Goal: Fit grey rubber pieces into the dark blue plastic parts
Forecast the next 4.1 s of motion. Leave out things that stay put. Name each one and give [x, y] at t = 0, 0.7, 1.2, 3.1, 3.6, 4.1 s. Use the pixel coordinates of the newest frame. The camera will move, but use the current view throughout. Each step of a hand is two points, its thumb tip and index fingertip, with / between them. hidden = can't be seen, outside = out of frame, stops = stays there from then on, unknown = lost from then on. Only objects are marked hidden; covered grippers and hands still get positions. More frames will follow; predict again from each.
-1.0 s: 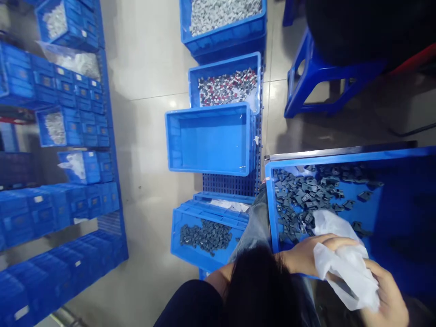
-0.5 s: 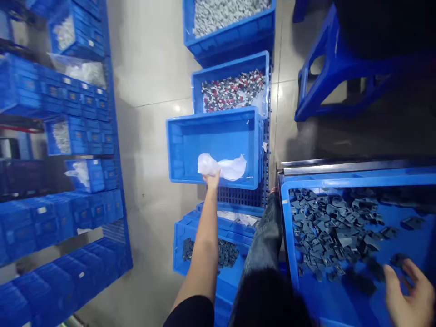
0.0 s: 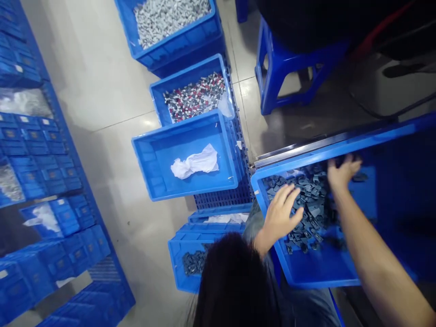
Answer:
left hand: [296, 206]/[293, 188] [290, 195]/[287, 188] [304, 205]/[305, 200] unknown
right hand: [328, 159]/[340, 155] [343, 217]/[354, 213] [314, 213]/[312, 206] unknown

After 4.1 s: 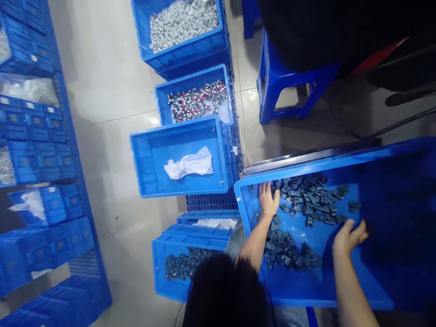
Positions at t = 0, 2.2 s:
left hand: [279, 190]/[273, 180] [289, 211]/[288, 191]
right hand: [346, 216]/[360, 211] [323, 219]/[331, 205]

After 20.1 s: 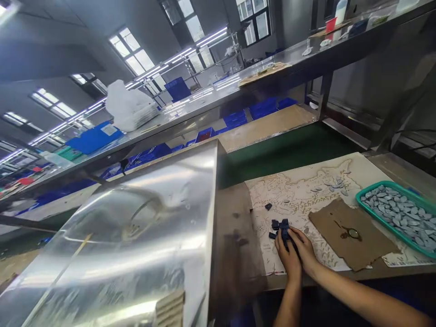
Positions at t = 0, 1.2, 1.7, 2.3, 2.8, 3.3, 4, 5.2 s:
dark blue plastic part: hidden hidden hidden [320, 247] [317, 242] [322, 251] [326, 251] [342, 250]
grey rubber piece: hidden hidden hidden [351, 222] [347, 226] [349, 227] [349, 231] [356, 235]
left hand: [286, 243]/[282, 232] [292, 244]/[294, 231] [294, 241]/[295, 236] [318, 253]/[320, 242] [322, 244]/[309, 232] [326, 254]/[314, 243] [335, 254]/[319, 247] [348, 251]/[337, 246]
right hand: [288, 229]/[287, 230] [383, 206]/[384, 204] [378, 203]/[377, 198] [356, 227]/[343, 220] [350, 230]/[341, 225] [351, 232]/[344, 226] [351, 234]/[339, 231] [360, 233]/[355, 234]

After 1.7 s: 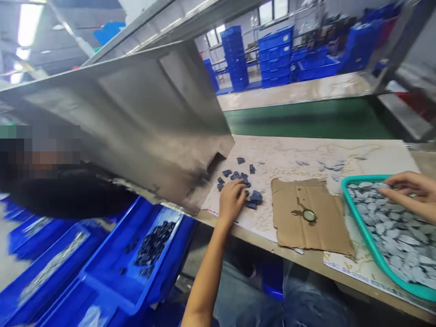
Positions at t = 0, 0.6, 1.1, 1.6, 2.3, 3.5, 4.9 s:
dark blue plastic part: hidden [265, 210] [257, 196] [255, 204] [259, 206] [277, 213] [301, 173]
grey rubber piece: hidden [314, 195] [309, 200] [310, 201] [307, 208] [305, 203] hidden
left hand: [241, 191]/[247, 190] [260, 214]/[270, 207] [256, 194]/[260, 188] [253, 203]/[257, 198] [262, 208]/[259, 204] [281, 212]/[278, 211] [263, 206]/[258, 194]
right hand: [375, 191]/[382, 191] [313, 197]/[309, 194] [306, 202]/[305, 201] [305, 203]/[307, 202] [306, 208]/[298, 205] [312, 203]/[303, 201] [304, 165]/[304, 169]

